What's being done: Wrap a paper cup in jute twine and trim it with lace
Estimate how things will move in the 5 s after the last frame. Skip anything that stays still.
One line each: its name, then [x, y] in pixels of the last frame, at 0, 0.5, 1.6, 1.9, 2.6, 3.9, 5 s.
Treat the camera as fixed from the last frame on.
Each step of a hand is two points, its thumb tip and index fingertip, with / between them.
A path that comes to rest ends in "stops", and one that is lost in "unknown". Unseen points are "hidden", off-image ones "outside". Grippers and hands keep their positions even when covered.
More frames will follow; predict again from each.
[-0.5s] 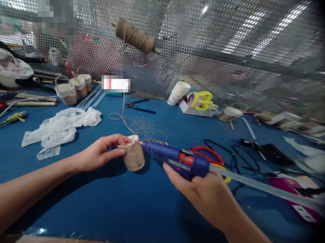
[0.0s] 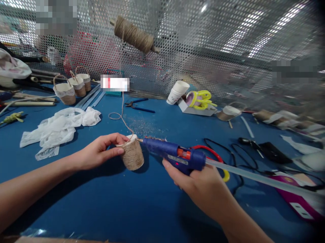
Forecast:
twine-wrapped paper cup: [133, 154] [133, 154] [133, 154] [133, 153] [132, 155] [132, 166] [134, 171]
blue hot glue gun: [176, 155] [173, 161] hidden hidden [172, 125] [165, 129] [165, 129]
jute twine strand: [122, 116] [122, 116] [122, 116] [122, 116] [121, 117] [142, 120] [141, 122]
left hand: [124, 148]/[121, 151] [125, 149]/[122, 152] [125, 149]/[121, 152] [125, 149]/[121, 152] [125, 149]/[121, 152] [128, 156]/[123, 158] [128, 161]/[124, 163]
right hand: [174, 166]/[158, 165] [165, 165]/[161, 167] unknown

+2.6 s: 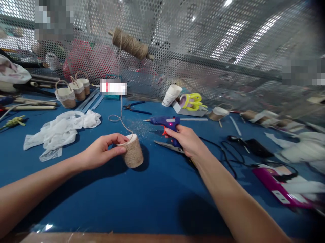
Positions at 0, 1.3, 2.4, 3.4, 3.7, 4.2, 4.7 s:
twine-wrapped paper cup: [133, 153] [133, 162] [134, 166] [139, 167] [139, 169] [137, 171] [137, 171]
blue hot glue gun: [168, 126] [160, 128] stops
jute twine strand: [121, 118] [140, 121] [139, 122] [137, 123] [138, 123] [132, 124] [137, 124]
left hand: [126, 148]/[122, 150] [129, 153]/[124, 156] [129, 157]/[126, 159] [130, 161]/[128, 162] [134, 170]/[129, 162] [134, 166]/[130, 167] [135, 165]/[130, 167]
right hand: [163, 128]/[164, 131] [155, 135]/[155, 139] [149, 142]/[148, 147] [146, 141]/[143, 148] [145, 143]/[141, 147] [143, 149]/[143, 155] [146, 149]/[144, 154]

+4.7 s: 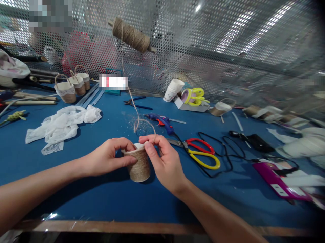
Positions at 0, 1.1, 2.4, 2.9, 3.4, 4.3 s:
twine-wrapped paper cup: [138, 164] [136, 166] [138, 159] stops
jute twine strand: [138, 118] [134, 118] [127, 117] [128, 117] [127, 116] [125, 115]
left hand: [136, 159]/[131, 160] [136, 151]/[132, 157] [132, 149]/[130, 151] stops
right hand: [147, 143]/[146, 148] [143, 144]/[143, 146] [137, 145]/[137, 148] [153, 131]/[149, 131] [132, 137]/[133, 141] [130, 134]/[130, 138]

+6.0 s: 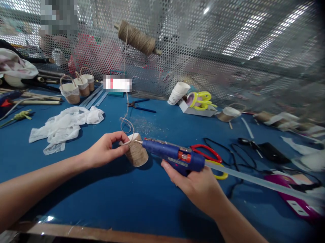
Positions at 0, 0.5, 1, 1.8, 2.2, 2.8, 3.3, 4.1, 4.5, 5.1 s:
right hand: [167, 163]/[160, 159] [168, 166]/[157, 164] [166, 164]/[159, 165] [168, 167]/[158, 166] [172, 165]/[160, 162] [176, 165]/[160, 162] [168, 166]/[163, 170] [167, 157]/[169, 167] [166, 162]/[164, 167] [165, 171]/[158, 171]

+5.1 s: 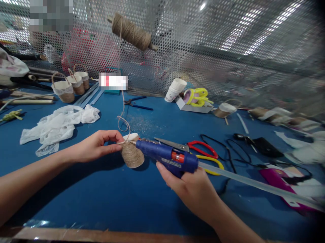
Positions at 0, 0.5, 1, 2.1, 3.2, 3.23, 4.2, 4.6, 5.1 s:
twine-wrapped paper cup: [132, 152] [131, 151] [131, 151] [131, 152] [129, 148] [129, 148] [132, 160] [132, 162] [134, 164]
blue hot glue gun: [170, 157] [173, 148] [173, 146] [169, 155] [162, 123] [161, 123] [164, 126] stops
jute twine strand: [122, 115] [122, 115] [122, 115] [121, 115] [120, 113] [120, 114] [140, 119] [140, 118] [142, 119]
left hand: [123, 147]/[123, 148] [120, 146]/[119, 147] [120, 146]/[119, 147] [121, 147]/[120, 148] [120, 143]/[121, 143] [120, 143]/[121, 143] [124, 152]/[126, 153] [124, 153]/[125, 155] [123, 154]/[123, 155]
right hand: [161, 169]/[155, 169] [163, 154]/[167, 166] [162, 154]/[170, 168] [158, 163]/[158, 167] [157, 122]/[160, 127] [155, 121]/[157, 126] [145, 137]/[149, 140] [145, 138]/[148, 143] [145, 136]/[146, 142]

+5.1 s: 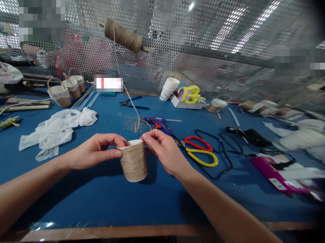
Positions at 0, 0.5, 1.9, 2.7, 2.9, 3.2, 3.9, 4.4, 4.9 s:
twine-wrapped paper cup: [134, 161] [134, 162] [128, 159] [131, 153] [131, 153] [130, 154] [132, 160] stops
left hand: [122, 152]/[123, 154] [121, 152]/[122, 153] [119, 136]/[118, 137] [116, 127]/[115, 131] [122, 132]/[122, 134] [138, 153]/[133, 148] [131, 148]/[125, 152] [129, 150]/[124, 149] [129, 148]/[127, 151]
right hand: [142, 135]/[144, 140] [142, 134]/[142, 141] [138, 141]/[139, 145] [141, 139]/[143, 143] [141, 139]/[143, 143] [139, 140]/[143, 145] stops

